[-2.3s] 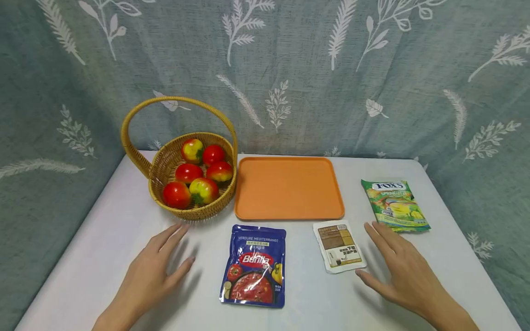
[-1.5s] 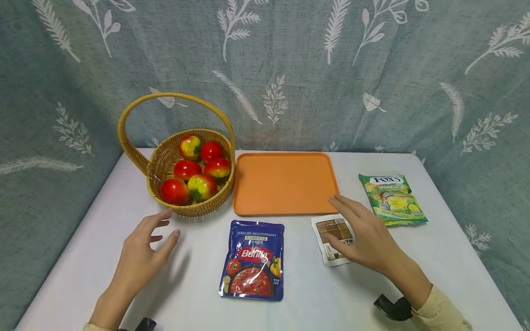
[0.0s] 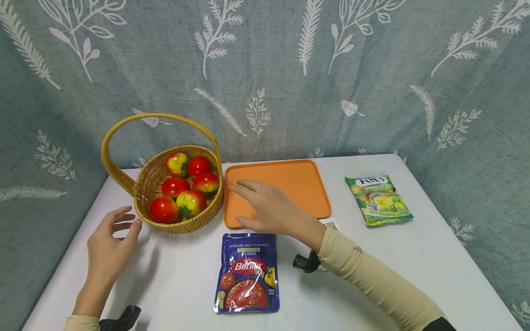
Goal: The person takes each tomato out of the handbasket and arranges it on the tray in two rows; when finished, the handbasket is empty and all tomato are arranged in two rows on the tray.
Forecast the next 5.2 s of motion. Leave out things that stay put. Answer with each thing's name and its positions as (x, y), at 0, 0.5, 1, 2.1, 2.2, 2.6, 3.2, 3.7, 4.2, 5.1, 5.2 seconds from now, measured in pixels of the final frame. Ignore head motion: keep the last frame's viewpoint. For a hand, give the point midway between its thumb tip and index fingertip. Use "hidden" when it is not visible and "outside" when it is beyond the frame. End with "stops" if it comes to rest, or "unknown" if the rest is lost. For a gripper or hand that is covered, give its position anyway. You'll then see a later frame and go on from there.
red and yellow tomato: (191, 203) (191, 203) (191, 203) (185, 204) (184, 204) (184, 206) (181, 204) (181, 196) (185, 190) (200, 186) (203, 186)
left hand: (129, 213) (122, 200) (130, 198) stops
right hand: (227, 201) (206, 193) (192, 190) (175, 202) (174, 204) (177, 205) (175, 204) (174, 195) (175, 191) (188, 187) (191, 187)

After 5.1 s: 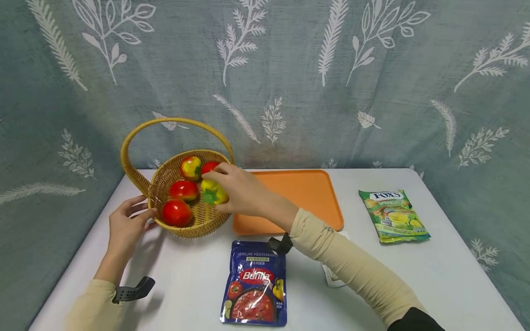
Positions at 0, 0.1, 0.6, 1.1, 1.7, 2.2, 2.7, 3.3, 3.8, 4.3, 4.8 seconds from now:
red and yellow tomato: (214, 190) (217, 191) (235, 187) (248, 181) (255, 175) (254, 174) (255, 176) stops
right hand: (203, 191) (206, 192) (223, 188) (235, 182) (244, 174) (244, 173) (244, 174) (247, 175) (248, 174) (250, 172) (250, 166)

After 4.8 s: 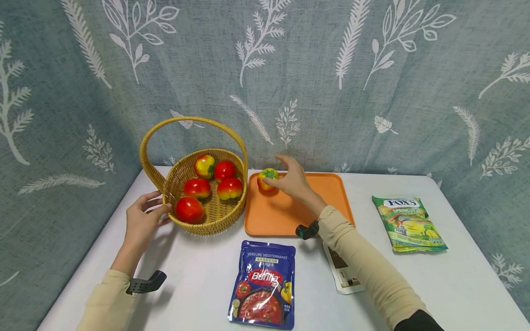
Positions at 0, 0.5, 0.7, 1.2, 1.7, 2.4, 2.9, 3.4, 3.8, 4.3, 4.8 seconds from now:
red and yellow tomato: (229, 188) (229, 188) (229, 188) (229, 188) (229, 188) (225, 189) (224, 190) (221, 188) (217, 190) stops
right hand: (263, 167) (254, 166) (249, 165) (229, 173) (215, 183) (212, 189) (217, 192) (216, 189) (213, 191) (207, 189) (205, 189)

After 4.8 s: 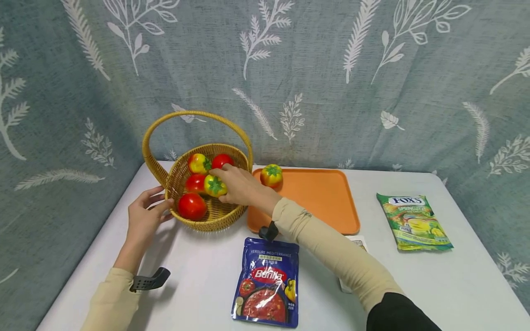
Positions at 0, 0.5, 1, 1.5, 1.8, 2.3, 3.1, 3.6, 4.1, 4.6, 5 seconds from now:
red and yellow tomato: (216, 185) (219, 181) (224, 184) (230, 184) (236, 185) (247, 184) (271, 178) (286, 174) (296, 171) (301, 172) (301, 174)
right hand: (208, 186) (210, 182) (216, 184) (221, 182) (227, 184) (237, 183) (261, 176) (275, 173) (286, 170) (290, 171) (291, 171)

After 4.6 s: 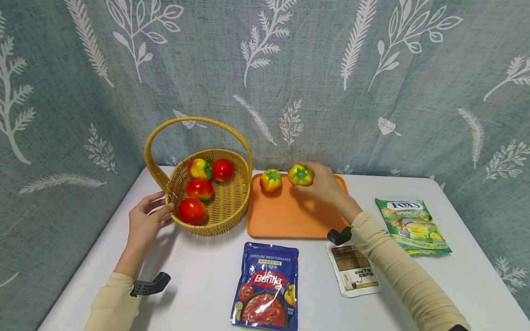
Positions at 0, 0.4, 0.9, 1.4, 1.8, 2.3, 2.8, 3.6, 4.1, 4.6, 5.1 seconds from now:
right hand: (290, 175) (290, 176) (289, 178) (290, 177) (291, 177) (293, 175) (290, 171) (256, 180) (239, 186) (221, 192) (208, 196)

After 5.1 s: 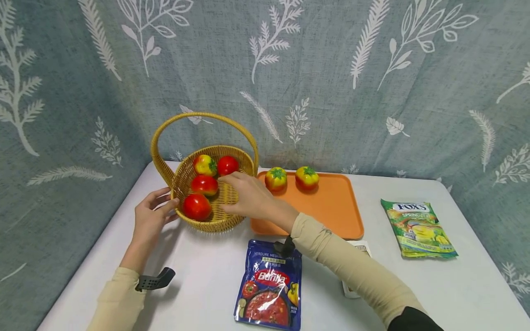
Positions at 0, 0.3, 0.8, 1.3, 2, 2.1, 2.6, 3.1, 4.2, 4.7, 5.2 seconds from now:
red tomato: (196, 207) (196, 207) (196, 207) (196, 207) (195, 207) (195, 208) (193, 210) (195, 208) (217, 197) (225, 194) (233, 194)
right hand: (214, 193) (204, 197) (199, 202) (194, 203) (190, 208) (189, 208) (184, 209) (188, 208) (207, 195) (214, 193) (223, 193)

